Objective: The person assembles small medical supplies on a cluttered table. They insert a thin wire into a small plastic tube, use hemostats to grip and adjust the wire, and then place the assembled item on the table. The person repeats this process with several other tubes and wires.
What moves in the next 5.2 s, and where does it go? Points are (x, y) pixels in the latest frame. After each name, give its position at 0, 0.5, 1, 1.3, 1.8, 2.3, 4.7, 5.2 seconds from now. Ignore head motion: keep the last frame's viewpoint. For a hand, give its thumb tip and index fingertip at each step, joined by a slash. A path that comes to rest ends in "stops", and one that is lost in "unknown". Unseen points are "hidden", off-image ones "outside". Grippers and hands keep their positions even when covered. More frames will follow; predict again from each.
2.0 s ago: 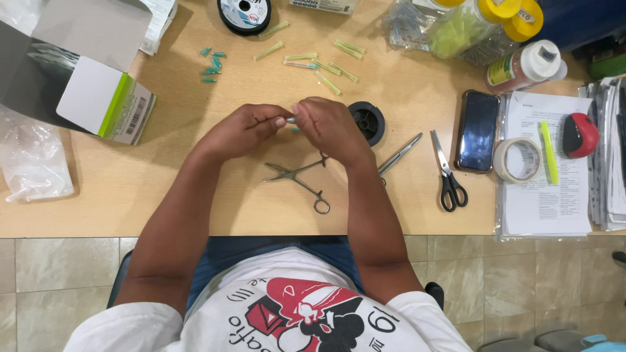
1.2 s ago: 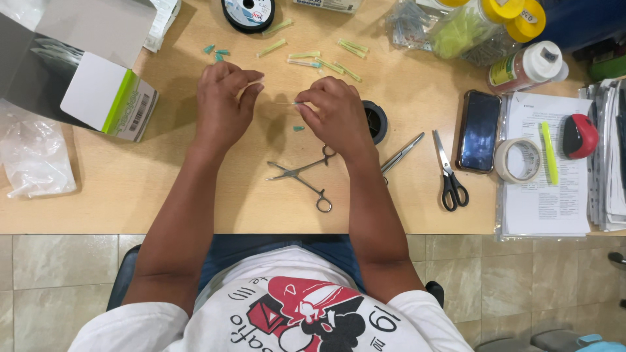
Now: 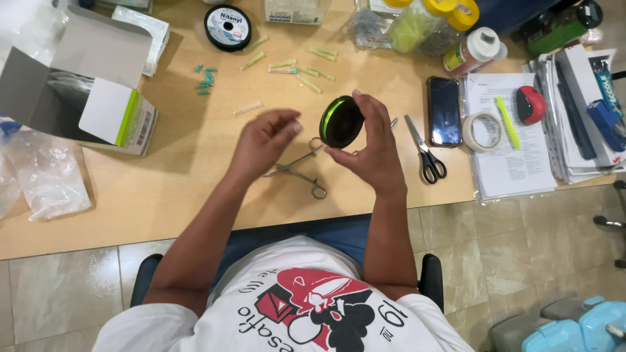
black spool of green nylon line: (342, 121) (341, 142) (349, 143) (337, 148) (363, 130) (292, 201) (325, 205) (335, 195)
left hand: (299, 127)/(299, 113) (314, 150)/(316, 144) (278, 114)/(286, 119) (256, 102)/(263, 107) (229, 103)/(235, 109) (214, 99)/(222, 105) unknown
right hand: (325, 147)/(356, 94) (320, 159)/(352, 121) (327, 166)/(363, 123) (316, 171)/(346, 134) (385, 150)/(399, 114) (298, 206)/(280, 175) (314, 180)/(297, 192) (321, 168)/(305, 174)

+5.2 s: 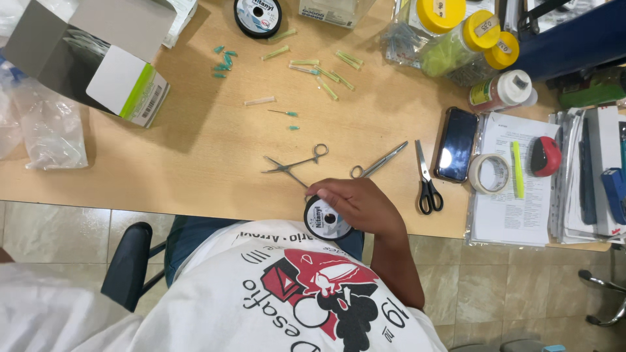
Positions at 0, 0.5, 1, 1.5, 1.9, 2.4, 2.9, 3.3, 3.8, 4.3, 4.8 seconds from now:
black spool of green nylon line: (329, 217) (327, 201) (369, 132) (371, 122) stops
steel surgical scissors: (378, 163) (378, 163) (378, 163) (396, 156) (401, 165) (371, 141) (362, 123) (370, 140) (388, 140) stops
left hand: (91, 126)/(80, 70) (318, 177)/(319, 158) (335, 121)/(333, 120) (336, 117)/(335, 117) (336, 115)/(336, 114) (336, 113)/(336, 113) (335, 113)/(336, 113) (335, 112)/(336, 111) (315, 77)/(321, 74) (241, 79)/(245, 74) (234, 83)/(238, 78)
right hand: (321, 187)/(304, 189) (319, 183)/(321, 182) (353, 118)/(364, 108) (360, 173)/(375, 168) (382, 191)/(395, 186) (346, 182)/(351, 175) (342, 154)/(336, 166) (342, 192)/(355, 186) (436, 149)/(474, 142) (442, 140)/(474, 141) (433, 154)/(464, 155)

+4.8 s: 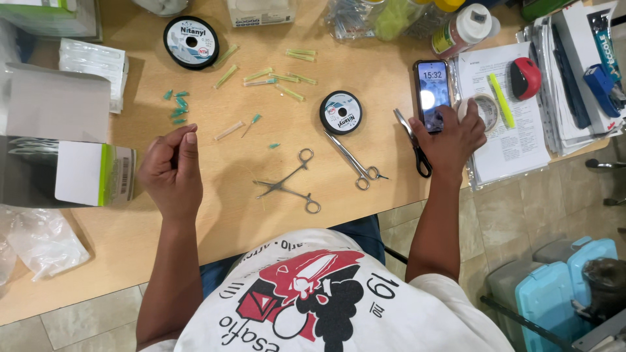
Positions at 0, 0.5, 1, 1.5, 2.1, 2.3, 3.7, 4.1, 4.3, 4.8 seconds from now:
hypodermic needle with teal hub: (252, 124) (252, 124) (252, 124) (252, 124) (252, 124) (252, 124) (252, 124) (252, 124) (256, 127) (269, 137)
left hand: (190, 134)/(193, 127) (199, 136)/(202, 130) (202, 134)/(204, 128) (234, 140)/(238, 137) (273, 154)/(278, 150) (282, 158)/(282, 158) (238, 146)/(237, 145) (253, 127)/(249, 119) (251, 119)/(248, 117) (271, 141)/(268, 122)
right hand: (411, 119)/(441, 110) (415, 118)/(448, 108) (421, 116)/(449, 109) (359, 101)/(379, 90) (276, 163)/(275, 154) (287, 165)/(290, 158) (350, 135)/(349, 134) (344, 146)/(343, 145) (337, 148)/(338, 146) (310, 178)/(312, 173)

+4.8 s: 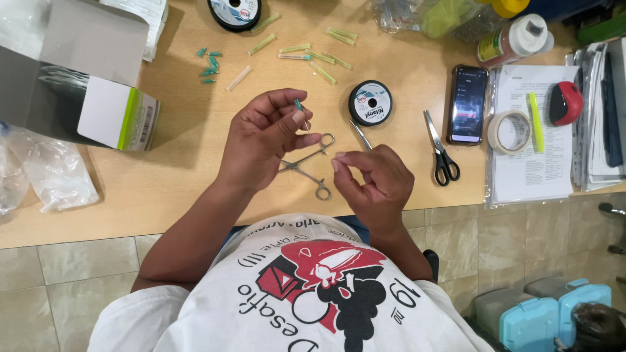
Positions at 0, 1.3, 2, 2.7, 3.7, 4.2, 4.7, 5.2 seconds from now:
hypodermic needle with teal hub: (300, 110) (283, 126) (284, 125) (284, 126) (277, 102) (279, 104) stops
left hand: (302, 115)/(302, 95) (284, 128)/(286, 111) (288, 128)/(286, 113) (288, 126)/(286, 113) (276, 96)/(275, 90) (279, 99)/(278, 94) stops
right hand: (334, 159)/(338, 153) (321, 168)/(326, 171) (317, 167)/(321, 170) (319, 164)/(322, 168) (304, 128)/(312, 119) (301, 128)/(310, 123) (299, 128)/(313, 119) (299, 137)/(309, 128)

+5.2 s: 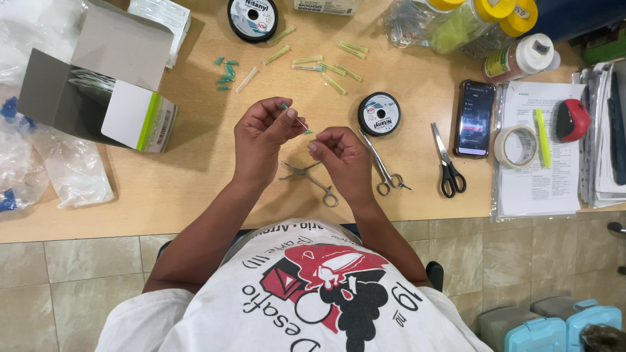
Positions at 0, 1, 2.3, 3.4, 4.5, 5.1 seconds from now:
hypodermic needle with teal hub: (292, 114) (296, 118) (296, 122) (301, 131) (309, 135) (310, 137)
left hand: (293, 111)/(290, 104) (303, 121)/(300, 112) (301, 127)/(299, 121) (305, 137)/(302, 123) (313, 143)/(310, 128) (312, 145)/(311, 131)
right hand: (310, 145)/(319, 136) (311, 147)/(328, 135) (307, 144)/(324, 129) (331, 127)/(329, 113) (336, 104)/(336, 102) (317, 119)/(317, 117)

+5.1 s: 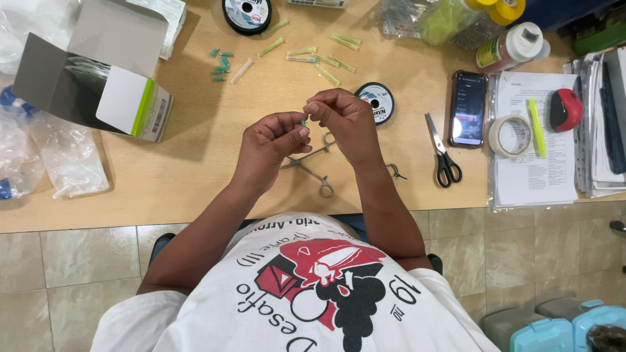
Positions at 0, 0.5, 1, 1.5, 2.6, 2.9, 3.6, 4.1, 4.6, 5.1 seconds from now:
hypodermic needle with teal hub: (303, 123) (304, 122) (305, 125) (209, 59) (290, 97) (300, 102) (312, 114) stops
curved steel hemostat: (303, 164) (303, 164) (303, 164) (303, 164) (325, 176) (315, 163) (310, 144) (314, 144) stops
left hand: (306, 131)/(305, 118) (307, 130)/(306, 117) (309, 132)/(307, 118) (211, 61)/(203, 55) (276, 103)/(272, 100) (285, 105)/(282, 104) (298, 118)/(293, 117) (301, 118)/(301, 118) stops
right hand: (310, 104)/(310, 102) (315, 98)/(318, 90) (310, 105)/(310, 107) (311, 179)/(306, 168) (333, 187)/(335, 171) (307, 207)/(301, 178) (297, 176)/(299, 172) (301, 175)/(308, 173) (301, 181)/(307, 178) (301, 183)/(309, 179)

